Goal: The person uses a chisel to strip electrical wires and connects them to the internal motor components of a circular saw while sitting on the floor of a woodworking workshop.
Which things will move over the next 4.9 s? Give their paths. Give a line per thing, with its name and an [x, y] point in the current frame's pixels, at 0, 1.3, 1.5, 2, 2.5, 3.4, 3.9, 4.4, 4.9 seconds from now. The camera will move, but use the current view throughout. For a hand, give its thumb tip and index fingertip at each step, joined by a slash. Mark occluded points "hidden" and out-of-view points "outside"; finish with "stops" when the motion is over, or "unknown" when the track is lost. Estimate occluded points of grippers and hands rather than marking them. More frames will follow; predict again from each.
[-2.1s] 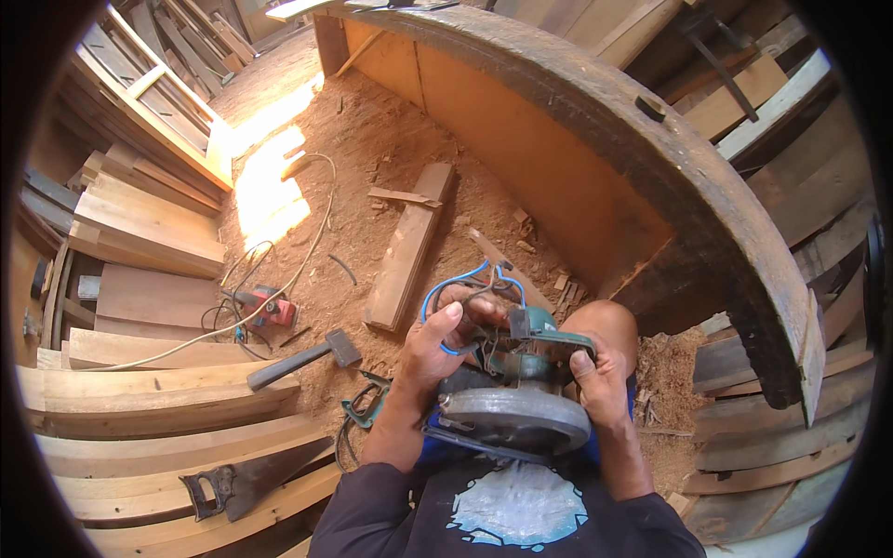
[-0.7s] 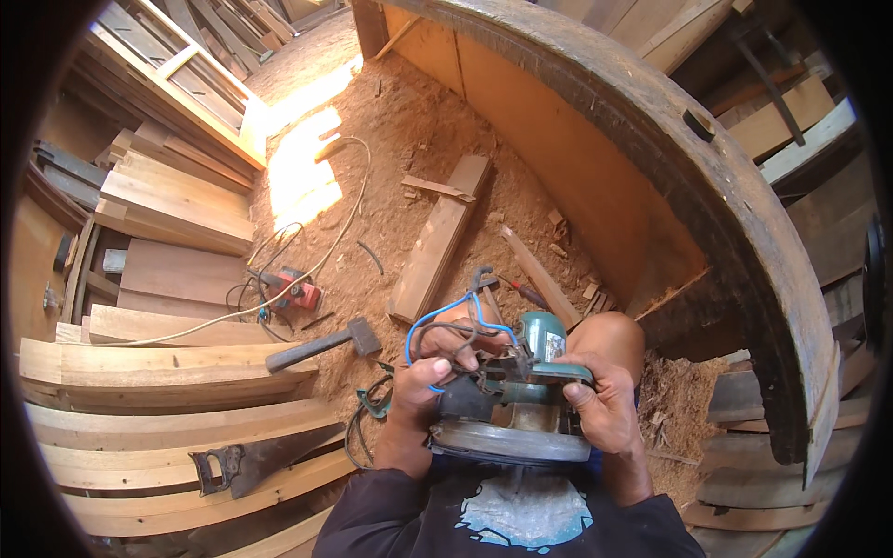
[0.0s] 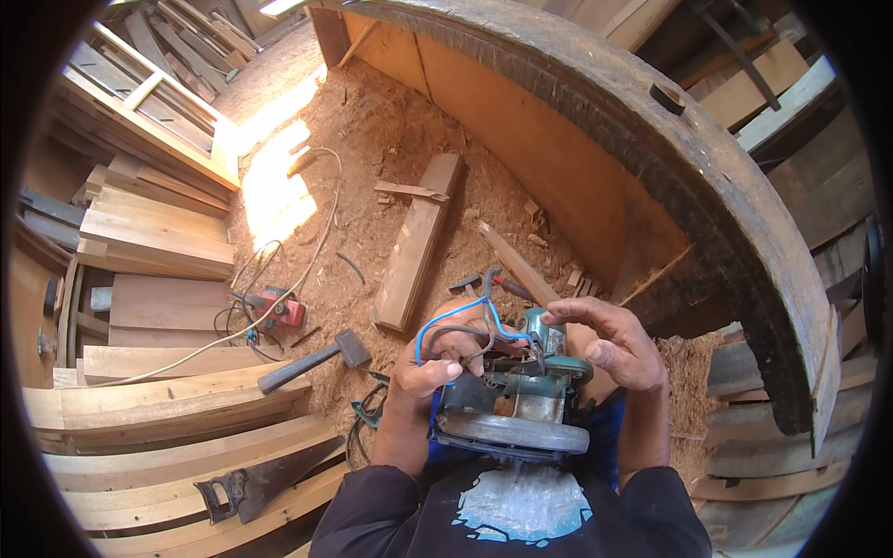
green circular saw: [519, 393] [546, 366] [539, 374] [531, 399] [535, 392] [524, 388] stops
blue electrical wire: [421, 332] [422, 299] [420, 313] [420, 323] [428, 319] [404, 339] [411, 313] [410, 312] [414, 306]
left hand: [455, 376]/[476, 371] [437, 325]/[454, 319] [437, 343]/[459, 336] [451, 345]/[473, 337] [461, 347]/[484, 319] [407, 333]/[421, 318] [406, 305]/[409, 302] [408, 291]/[410, 291] [412, 281]/[414, 280]
right hand: [585, 352]/[560, 313] [591, 359]/[581, 338] [590, 377]/[578, 351] [528, 367]/[530, 312] [517, 362]/[512, 314] [529, 326]/[531, 281] [526, 335]/[536, 284] [528, 327]/[532, 277] [535, 311]/[538, 286]

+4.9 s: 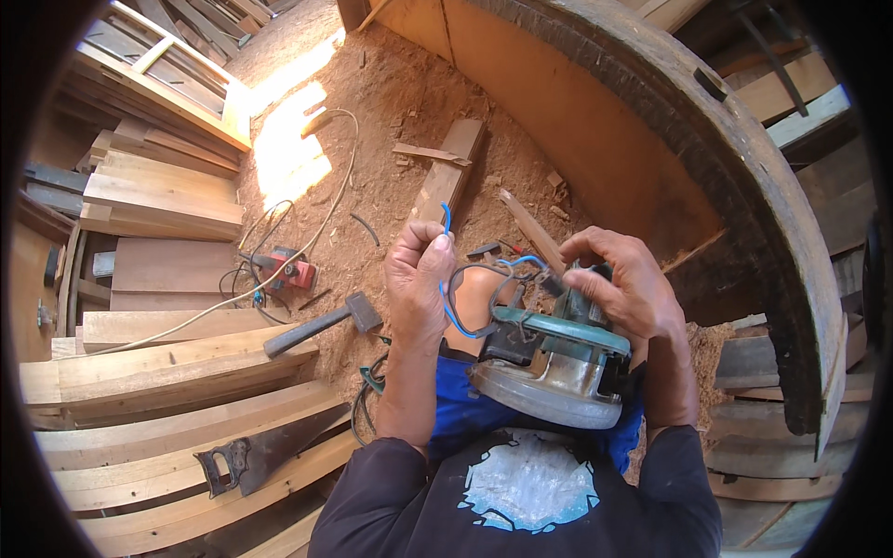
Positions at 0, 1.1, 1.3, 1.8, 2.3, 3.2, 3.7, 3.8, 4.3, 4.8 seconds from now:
green circular saw: [555, 356] [558, 362] [561, 355] [561, 356] [562, 362] [580, 350] stops
blue electrical wire: [444, 265] [447, 282] [440, 278] [452, 274] [484, 268] [516, 267] [530, 261] [537, 258] [505, 258] [466, 265]
left hand: [443, 238]/[445, 238] [441, 254]/[446, 252] [435, 249]/[434, 250] [455, 249]/[453, 245] [481, 260]/[480, 257] [503, 273]/[500, 267] [523, 265]/[521, 261] [527, 264]/[525, 264] [506, 248]/[505, 247] [474, 243]/[474, 239]
right hand: [571, 279]/[573, 254] [549, 312]/[536, 286] [565, 293]/[565, 268] [563, 296]/[568, 269] [556, 309]/[570, 276] [553, 275]/[548, 242] [558, 263]/[559, 251] [566, 265]/[563, 253] [678, 366]/[669, 367] [641, 392]/[643, 393]

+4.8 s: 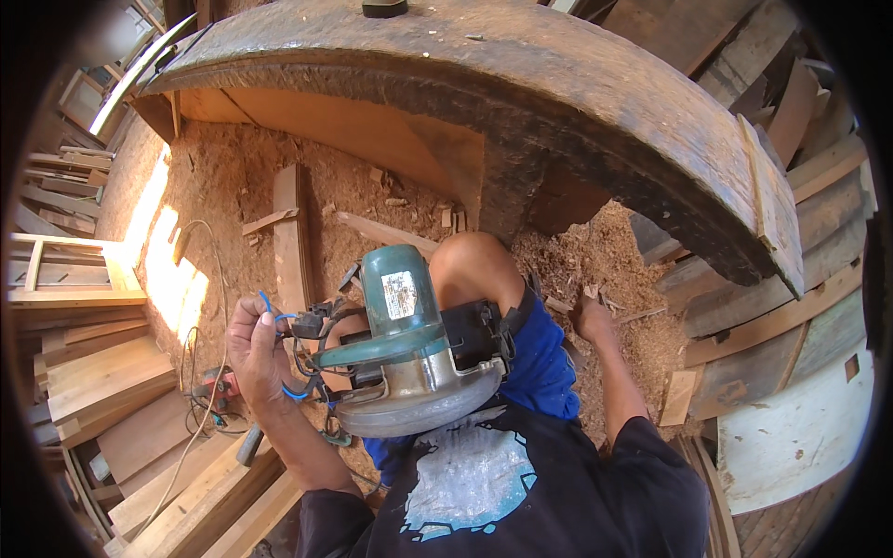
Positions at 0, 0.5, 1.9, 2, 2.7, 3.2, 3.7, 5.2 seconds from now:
steel wood chisel: hidden hidden [353, 407] [352, 406] [354, 412] [368, 293] [370, 303] [350, 284]
blue electrical wire: [272, 335] [276, 325] [293, 302] [291, 303] [285, 313] [264, 370] [258, 403] [301, 336]
left hand: [267, 313]/[266, 310] [267, 314]/[269, 316] [284, 317]/[288, 311] [283, 317]/[286, 310] [283, 324]/[280, 319] [251, 346]/[256, 343] [237, 386]/[241, 378] [298, 341]/[298, 337]
right hand: [573, 313]/[579, 312] [554, 306]/[558, 307] [346, 392]/[334, 414] [346, 391]/[333, 414] [350, 399]/[337, 423] [347, 312]/[352, 307] [350, 343]/[351, 324] [340, 329]/[335, 300]

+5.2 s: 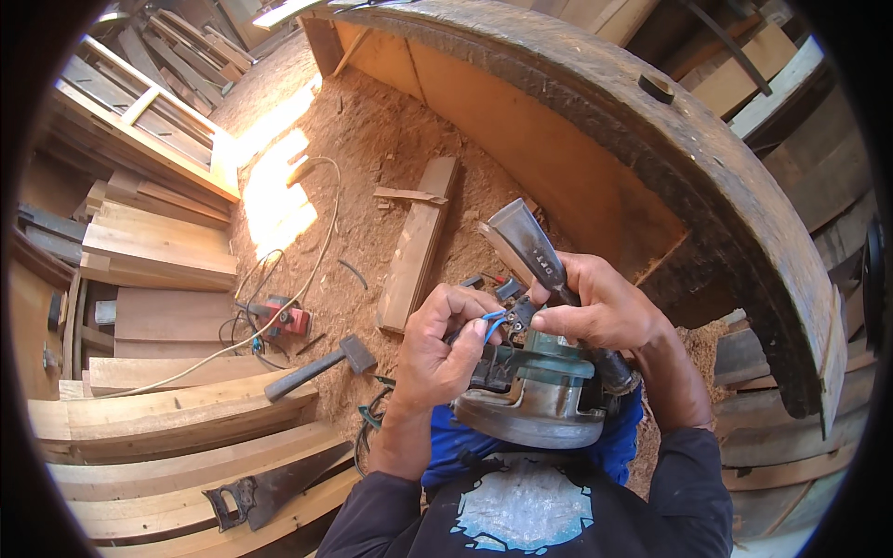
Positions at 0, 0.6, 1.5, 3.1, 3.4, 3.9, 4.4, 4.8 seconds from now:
steel wood chisel: [562, 296] [562, 294] [566, 295] [532, 407] [535, 410] [537, 411] [542, 411] [533, 408]
blue electrical wire: [488, 319] [486, 306] [489, 304] [501, 295] [511, 294] [504, 295] [502, 301] [491, 301]
left hand: [482, 322]/[485, 318] [479, 311]/[484, 304] [478, 310]/[485, 304] [490, 308]/[492, 302] [501, 313]/[503, 307] [489, 309]/[498, 309] [489, 315]/[498, 316] [487, 305]/[483, 300]
right hand: [535, 329]/[538, 303] [536, 315]/[548, 301] [538, 318]/[548, 299] [527, 393]/[498, 383] [534, 394]/[509, 383] [536, 391]/[507, 385] [545, 390]/[516, 389] [533, 391]/[505, 390]

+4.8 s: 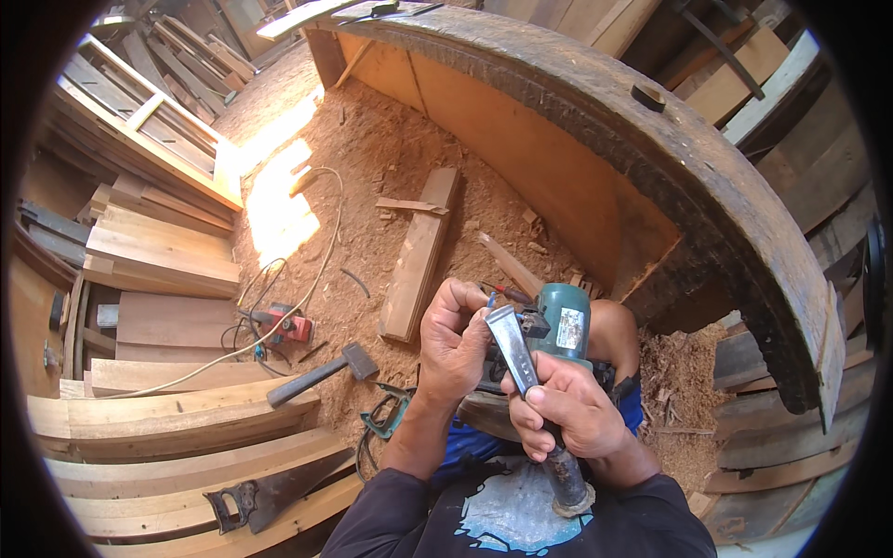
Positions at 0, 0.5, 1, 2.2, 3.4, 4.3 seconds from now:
steel wood chisel: [533, 405] [531, 407] [537, 407] [582, 347] [536, 417] [588, 334]
blue electrical wire: [491, 303] [505, 301] [506, 300] [522, 325] [510, 301] [533, 339]
left hand: [487, 307]/[484, 302] [498, 317]/[494, 311] [501, 318]/[496, 314] [515, 337]/[513, 344] [500, 323]/[498, 321] [516, 342]/[515, 344]
right hand: [532, 388]/[506, 387] [529, 393]/[503, 390] [539, 391]/[513, 389] [572, 322]/[556, 314] [534, 394]/[510, 401] [558, 334]/[556, 319]

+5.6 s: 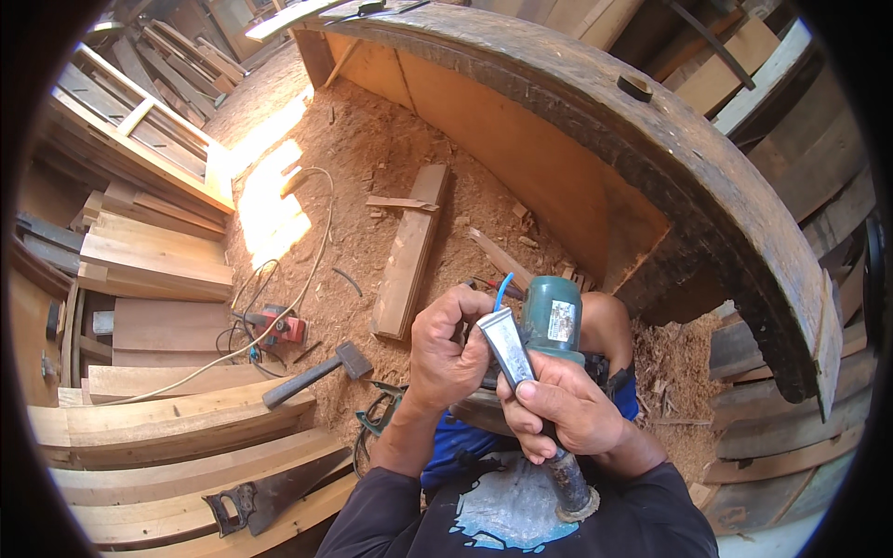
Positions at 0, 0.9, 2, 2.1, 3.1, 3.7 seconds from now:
steel wood chisel: [533, 407] [538, 411] [566, 303] [566, 303] [529, 411] [526, 412]
blue electrical wire: [501, 294] [505, 296] [518, 317] [518, 317] [496, 293] [497, 296]
left hand: [492, 315]/[492, 312] [496, 320]/[495, 318] [506, 333]/[501, 324] [507, 334]/[503, 324] [481, 308]/[491, 305] [479, 317]/[491, 313]
right hand: [522, 383]/[499, 391] [535, 384]/[510, 395] [530, 284]/[544, 307] [529, 284]/[543, 307] [521, 377]/[498, 391] [515, 375]/[495, 392]

